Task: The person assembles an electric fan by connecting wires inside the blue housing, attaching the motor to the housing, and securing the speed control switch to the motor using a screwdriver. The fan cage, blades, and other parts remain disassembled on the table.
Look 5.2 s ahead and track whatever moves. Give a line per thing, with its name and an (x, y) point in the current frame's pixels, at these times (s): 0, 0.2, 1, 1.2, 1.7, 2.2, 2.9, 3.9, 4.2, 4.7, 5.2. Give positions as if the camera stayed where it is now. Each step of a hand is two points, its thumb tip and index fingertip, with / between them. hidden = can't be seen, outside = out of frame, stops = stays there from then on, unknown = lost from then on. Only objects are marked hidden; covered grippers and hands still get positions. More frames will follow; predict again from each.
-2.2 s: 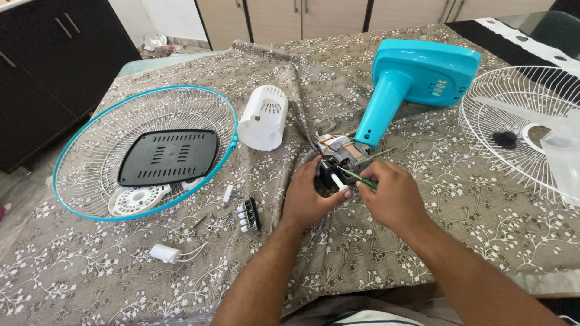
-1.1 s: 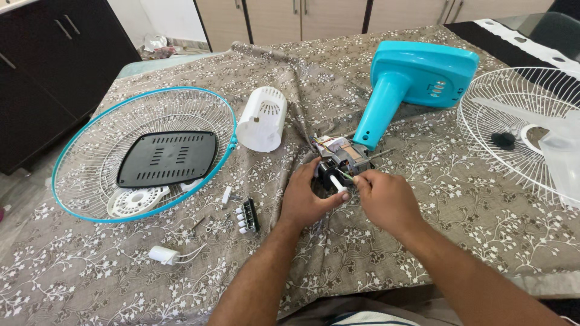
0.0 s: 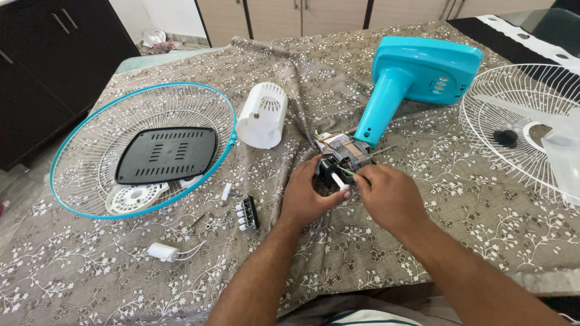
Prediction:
green-handled screwdriver: (349, 172) (353, 176) (355, 177) (373, 175) (381, 197) (374, 210) (346, 231) (364, 212) (364, 209) (368, 207) (368, 205)
left hand: (349, 197)/(319, 157) (349, 196)/(319, 157) (350, 196)/(319, 157) (350, 196)/(317, 155) (338, 189)/(309, 153) (199, 231)/(193, 222) (187, 240)/(181, 230) (302, 227)/(302, 226) (328, 201)/(325, 200) (332, 192)/(315, 178) (333, 190)/(311, 165)
right hand: (358, 179)/(362, 178) (360, 174)/(363, 180) (361, 172)/(362, 183) (364, 172)/(366, 186) (365, 196)/(374, 210) (354, 210)/(377, 219) (335, 237)/(335, 223) (352, 210)/(349, 202) (352, 207)/(348, 202) (355, 204)/(350, 201) (358, 207)/(356, 198)

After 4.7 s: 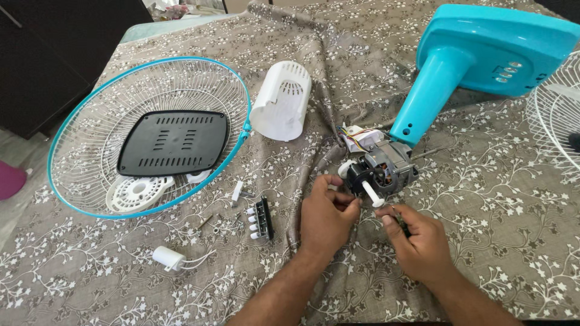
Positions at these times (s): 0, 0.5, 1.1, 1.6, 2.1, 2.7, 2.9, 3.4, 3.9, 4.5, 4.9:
green-handled screwdriver: (401, 223) (400, 220) (396, 231) (386, 222) (384, 218) (387, 213) (391, 216) (383, 216) (378, 208) (382, 206) (380, 213)
left hand: (358, 201)/(339, 183) (360, 201)/(335, 167) (359, 199)/(340, 159) (357, 200)/(338, 166) (352, 201)/(339, 167) (356, 205)/(345, 194) (361, 206)/(348, 200) (360, 209)/(351, 202) (361, 211)/(354, 205) (365, 217)/(357, 209) (363, 224)/(360, 216)
right hand: (385, 219)/(378, 213) (388, 221)/(386, 209) (387, 235)/(383, 222) (381, 230)/(380, 213) (383, 223)/(379, 210) (393, 217)/(382, 209) (388, 217)/(378, 217) (365, 221)/(380, 219) (365, 209)/(376, 210) (374, 211)/(380, 212) (374, 221)/(378, 218)

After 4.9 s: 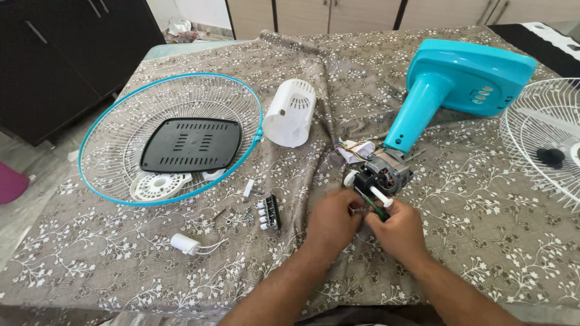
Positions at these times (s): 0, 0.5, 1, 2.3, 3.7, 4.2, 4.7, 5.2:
green-handled screwdriver: (375, 207) (354, 231) (311, 257) (298, 207) (309, 213) (378, 229) (388, 229) (388, 229)
speed switch with white buttons: (269, 213) (269, 213) (269, 213) (284, 193) stops
white capacitor with wires: (185, 244) (185, 244) (173, 245) hidden (194, 226) stops
left hand: (360, 213)/(358, 206) (307, 231)/(304, 227) (227, 238)/(224, 232) (227, 236)/(206, 209) (252, 223)/(250, 218) (344, 210)/(341, 205) (356, 202)/(353, 197) (356, 198)/(348, 194)
right hand: (370, 214)/(374, 212) (344, 236)/(351, 224) (309, 263)/(300, 238) (291, 209)/(300, 194) (298, 220)/(306, 207) (364, 234)/(373, 220) (379, 232)/(389, 226) (377, 232)/(389, 225)

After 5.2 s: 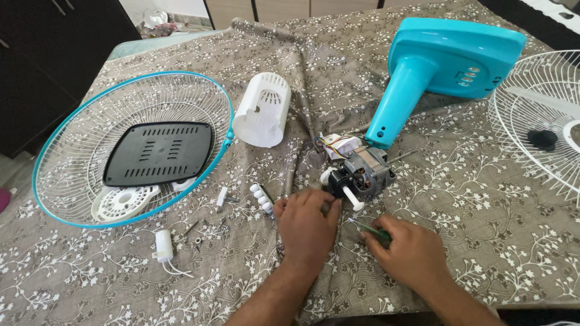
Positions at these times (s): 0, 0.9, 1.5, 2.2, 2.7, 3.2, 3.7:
green-handled screwdriver: (375, 233) (367, 218) (368, 218) (374, 220) (361, 212) stops
right hand: (364, 237)/(377, 227) (364, 223)/(368, 212) (364, 223)/(369, 213) (368, 223)/(374, 216) (347, 212)/(356, 204) (347, 206)/(355, 205) (351, 209)/(356, 207)

